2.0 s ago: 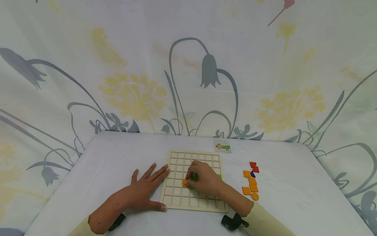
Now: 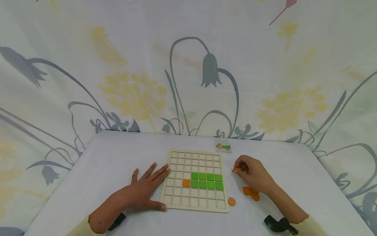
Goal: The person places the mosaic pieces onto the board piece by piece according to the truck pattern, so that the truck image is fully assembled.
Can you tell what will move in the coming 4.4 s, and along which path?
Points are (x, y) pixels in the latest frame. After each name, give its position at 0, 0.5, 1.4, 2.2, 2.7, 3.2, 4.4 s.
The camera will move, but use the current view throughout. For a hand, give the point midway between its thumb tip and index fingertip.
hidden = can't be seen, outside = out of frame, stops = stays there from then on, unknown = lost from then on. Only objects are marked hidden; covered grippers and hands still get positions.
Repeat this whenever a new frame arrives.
orange square tile: (237, 170) (202, 172) (177, 180) stops
orange square tile: (247, 191) (247, 191) (247, 191) (247, 191) (247, 190) (247, 189) (198, 180)
right hand: (236, 169) (201, 171) (180, 177) (201, 179) (235, 183) (243, 189) (198, 178)

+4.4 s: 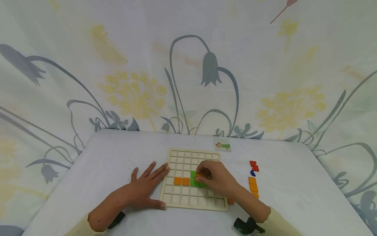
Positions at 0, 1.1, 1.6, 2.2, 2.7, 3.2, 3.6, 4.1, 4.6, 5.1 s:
orange square tile: (198, 178) (169, 180) stops
orange square tile: (252, 180) (252, 180) (252, 180) (252, 180) (252, 180) (252, 180) (252, 181) (233, 173) (206, 168) (188, 169)
right hand: (198, 177) (171, 178) (181, 173) (215, 175) (248, 177) (253, 180) (251, 181) (233, 173) (207, 169) (189, 168)

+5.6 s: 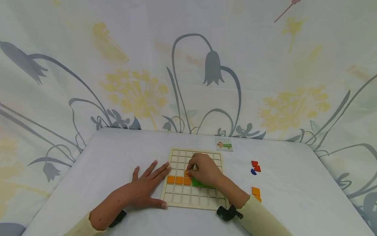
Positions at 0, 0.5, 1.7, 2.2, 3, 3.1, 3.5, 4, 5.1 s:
orange square tile: (256, 191) (256, 191) (256, 189) (253, 188) (209, 165) (204, 164) (191, 162) (188, 167) (188, 166)
right hand: (188, 172) (204, 174) (253, 188) (252, 187) (211, 165) (206, 163) (192, 161) (191, 163) (250, 158)

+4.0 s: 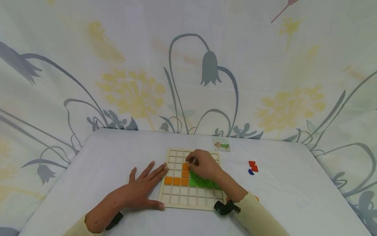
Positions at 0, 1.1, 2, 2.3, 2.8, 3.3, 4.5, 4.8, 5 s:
red quarter-circle tile: (252, 163) hidden (249, 162) (248, 163) (237, 158) (193, 163) (170, 173) stops
right hand: (189, 164) (247, 158) (251, 162) (249, 162) (236, 159) (195, 163) (172, 170) stops

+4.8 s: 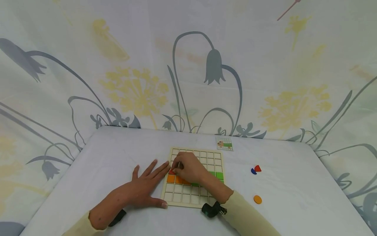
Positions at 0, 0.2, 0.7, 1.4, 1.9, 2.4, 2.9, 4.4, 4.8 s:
red quarter-circle tile: (258, 168) (258, 168) (258, 168) (257, 168) (259, 169) (247, 162) (209, 158) (181, 165) (181, 165)
right hand: (174, 169) (176, 169) (214, 163) (256, 168) (257, 170) (247, 162) (210, 158) (184, 162) (209, 165)

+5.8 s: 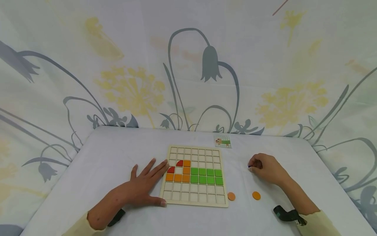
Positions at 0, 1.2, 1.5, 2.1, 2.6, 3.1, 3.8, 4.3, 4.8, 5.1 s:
blue semicircle tile: (250, 167) (242, 162) (234, 162) (222, 163) (201, 163) (189, 165) (177, 170) stops
right hand: (250, 168) (243, 162) (235, 164) (222, 164) (203, 163) (191, 163) (179, 168) (179, 169) (178, 170) (183, 167)

